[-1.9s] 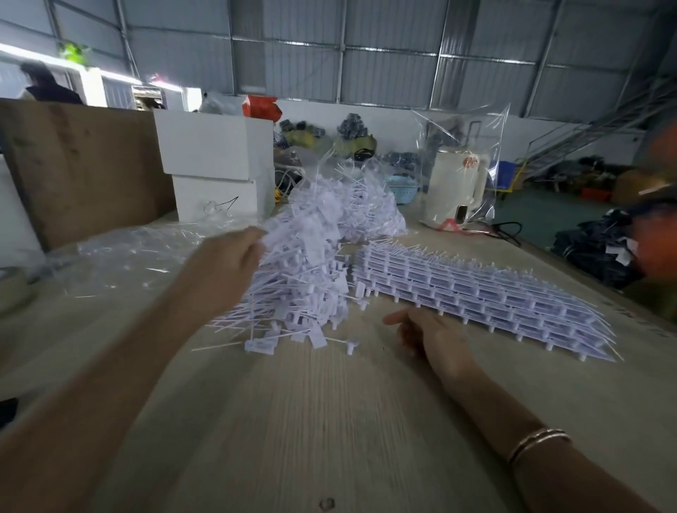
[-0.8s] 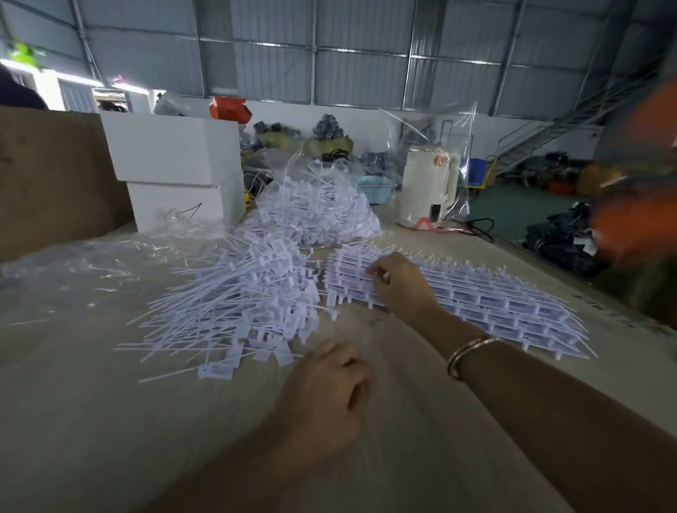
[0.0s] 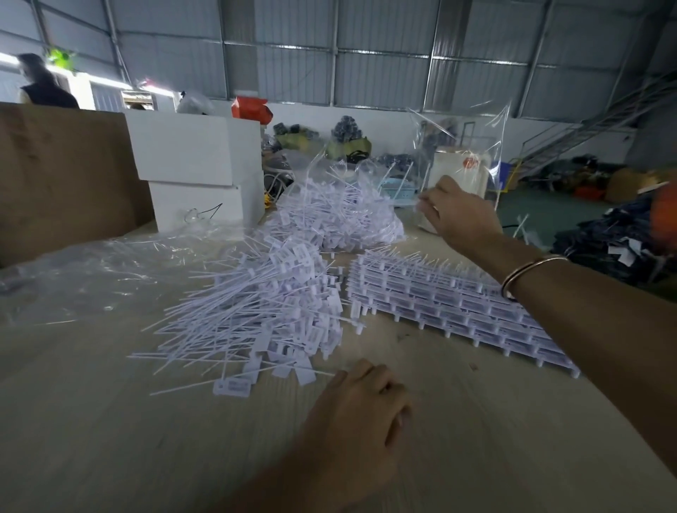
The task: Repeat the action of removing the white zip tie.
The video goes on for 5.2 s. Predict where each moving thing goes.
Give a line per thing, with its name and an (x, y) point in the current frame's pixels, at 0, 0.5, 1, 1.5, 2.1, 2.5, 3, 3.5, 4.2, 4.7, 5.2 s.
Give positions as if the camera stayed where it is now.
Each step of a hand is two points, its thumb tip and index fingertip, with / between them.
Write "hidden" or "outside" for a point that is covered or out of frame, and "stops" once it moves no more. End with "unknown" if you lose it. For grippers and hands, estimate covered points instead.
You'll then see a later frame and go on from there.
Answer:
strip of white zip ties: (465, 220) (434, 244) (436, 408) (324, 382) (363, 279) (363, 311) (328, 242) (408, 340) (449, 400) (480, 406) (460, 402)
left hand: (402, 410)/(414, 411) (429, 374)/(418, 332) (430, 391)/(430, 376) (337, 334)/(347, 336) (290, 330)/(294, 319) (267, 337)/(283, 334) (224, 299)/(238, 300) (284, 349)/(285, 358) (313, 377)/(308, 381) (313, 390)/(320, 389) (316, 375)/(304, 405)
right hand: (419, 199)/(425, 196) (334, 250)/(332, 242) (354, 267)/(342, 267) (319, 301)/(349, 318) (385, 183)/(432, 228) (368, 274)/(404, 299) (356, 229)/(372, 198) (399, 337)/(419, 324) (327, 372)/(328, 380) (336, 366)/(339, 356) (311, 404)/(318, 367)

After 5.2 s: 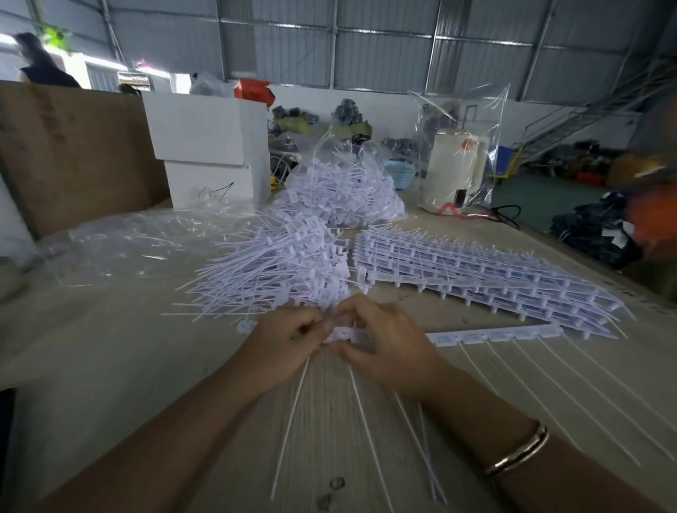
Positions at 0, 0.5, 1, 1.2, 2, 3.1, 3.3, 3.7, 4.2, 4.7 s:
strip of white zip ties: (450, 340) (442, 336) (443, 344) (431, 333) (431, 338) (399, 336) (444, 342) (395, 339) (393, 339) (386, 342)
left hand: (330, 322)/(320, 345) (338, 325)/(321, 336) (330, 314)/(322, 324) (330, 318)/(322, 331) (332, 313)/(328, 329) (334, 323)/(324, 326) (319, 319)/(311, 322) (346, 315)/(332, 325) (330, 318)/(322, 324) (340, 317)/(339, 322)
right hand: (327, 342)/(332, 314) (345, 322)/(351, 337) (320, 340)/(331, 316) (335, 339)/(337, 318) (317, 337)/(328, 310) (343, 331)/(342, 322) (381, 307)/(376, 312) (324, 338)/(331, 310) (346, 325)/(343, 322) (321, 333)/(329, 303)

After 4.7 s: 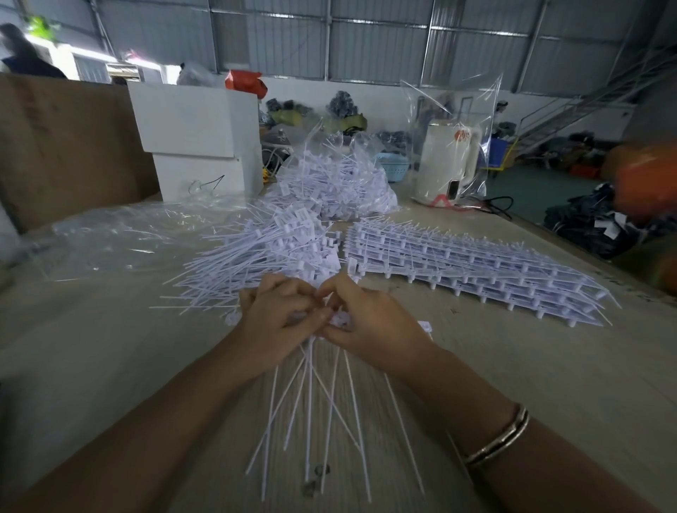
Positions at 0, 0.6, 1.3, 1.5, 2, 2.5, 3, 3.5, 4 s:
strip of white zip ties: (376, 330) (419, 334) (370, 327) (412, 329) (347, 318) (371, 304) hidden hidden hidden
bunch of loose white zip ties: (301, 360) (305, 356) (306, 356) (298, 351) (299, 358) (301, 354) (299, 345) (288, 275) (278, 230)
left hand: (329, 305)/(329, 311) (300, 301)/(301, 301) (317, 299)/(317, 306) (292, 286)/(296, 288) (326, 301)/(319, 313) (301, 297)/(292, 301) (328, 348)/(249, 372) (265, 298)/(269, 307) (264, 248)/(275, 223)
right hand: (310, 322)/(318, 293) (374, 303)/(364, 299) (337, 312)/(334, 309) (376, 299)/(368, 299) (336, 324)/(337, 306) (360, 301)/(354, 296) (341, 319)/(348, 364) (391, 271)/(356, 297) (383, 272)/(348, 302)

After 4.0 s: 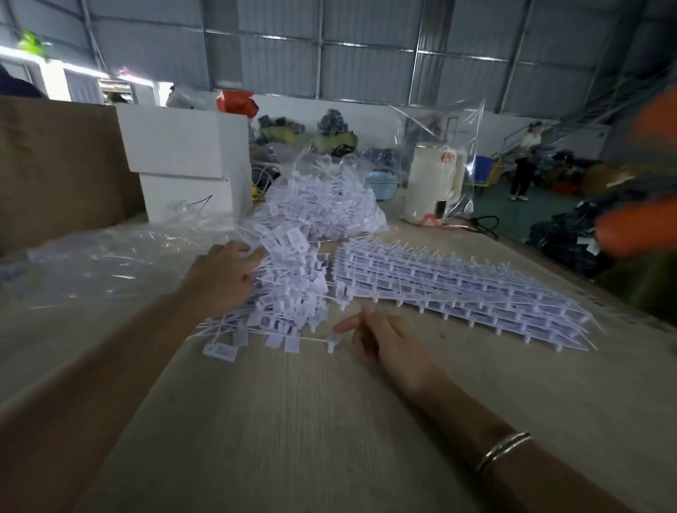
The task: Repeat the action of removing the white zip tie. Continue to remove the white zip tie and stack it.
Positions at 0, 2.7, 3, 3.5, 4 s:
strip of white zip ties: hidden (465, 283) (484, 315) (402, 297) (363, 328)
left hand: (250, 272)/(261, 246) (391, 311)/(423, 316) (377, 318)/(395, 322) (417, 378)/(423, 345) (321, 354)/(320, 370)
right hand: (368, 299)/(333, 330) (370, 280)/(372, 275) (381, 192)/(377, 193) (396, 169)/(382, 163) (309, 289)/(327, 295)

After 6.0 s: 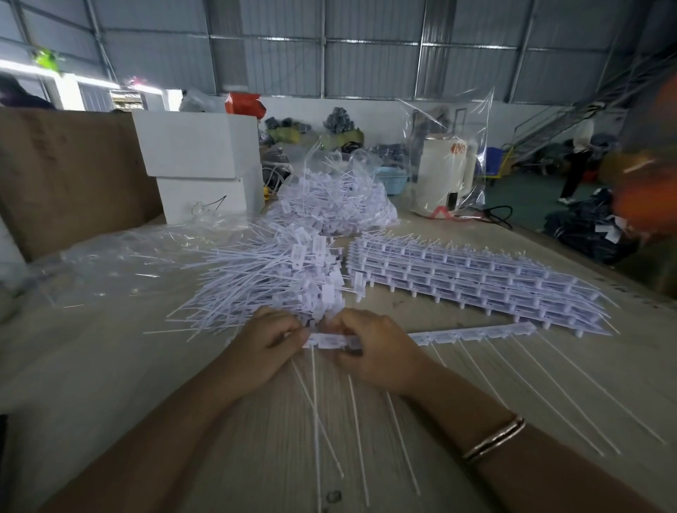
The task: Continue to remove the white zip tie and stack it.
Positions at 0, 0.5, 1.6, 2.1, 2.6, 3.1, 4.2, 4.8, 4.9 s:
strip of white zip ties: (428, 338) (418, 333) (415, 331) (401, 329) (398, 324) (402, 329) (389, 335) (370, 324) (375, 318)
bunch of loose white zip ties: (296, 365) (299, 364) (314, 373) (309, 370) (302, 374) (302, 374) (297, 378) (298, 374) (300, 370)
left hand: (314, 329)/(302, 348) (314, 324)/(310, 337) (322, 337)/(307, 350) (307, 328)/(304, 338) (303, 313)/(310, 321) (315, 329)/(307, 345) (317, 332)/(310, 345) (314, 322)/(306, 333) (307, 324)/(300, 337)
right hand: (323, 346)/(325, 331) (325, 320)/(323, 340) (320, 344)/(321, 335) (324, 319)/(323, 335) (309, 338)/(317, 316) (325, 335)/(325, 326) (320, 337)/(320, 325) (328, 316)/(323, 338) (350, 293)/(331, 304)

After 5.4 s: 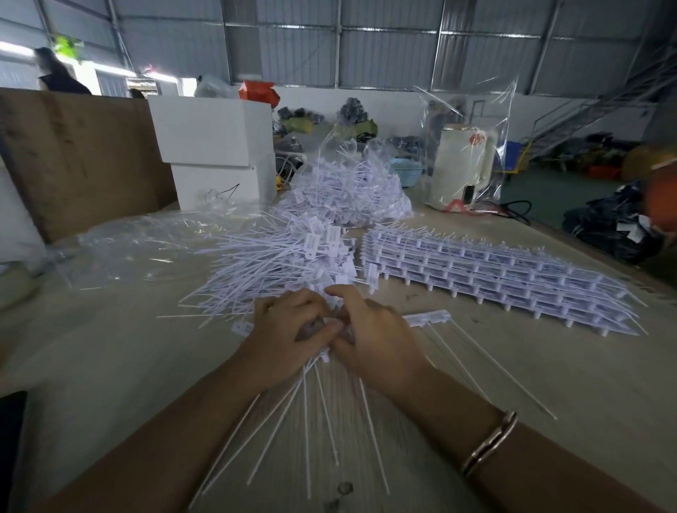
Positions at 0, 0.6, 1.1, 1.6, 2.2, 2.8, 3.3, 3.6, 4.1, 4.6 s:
strip of white zip ties: (397, 323) (378, 326) (394, 324) (369, 327) (365, 322) (360, 333) (351, 326) (352, 324) (343, 327) (340, 322)
left hand: (337, 322)/(330, 325) (330, 320)/(322, 326) (324, 312)/(321, 313) (325, 317)/(320, 331) (317, 305)/(314, 315) (327, 320)/(321, 325) (326, 314)/(317, 325) (320, 310)/(319, 322) (331, 312)/(331, 318) (320, 311)/(323, 312)
right hand: (324, 326)/(320, 285) (338, 321)/(345, 335) (344, 318)/(344, 300) (339, 326)/(341, 314) (355, 288)/(342, 307) (316, 330)/(321, 299) (338, 313)/(339, 325) (344, 301)/(339, 322) (318, 325)/(323, 295) (339, 317)/(336, 325)

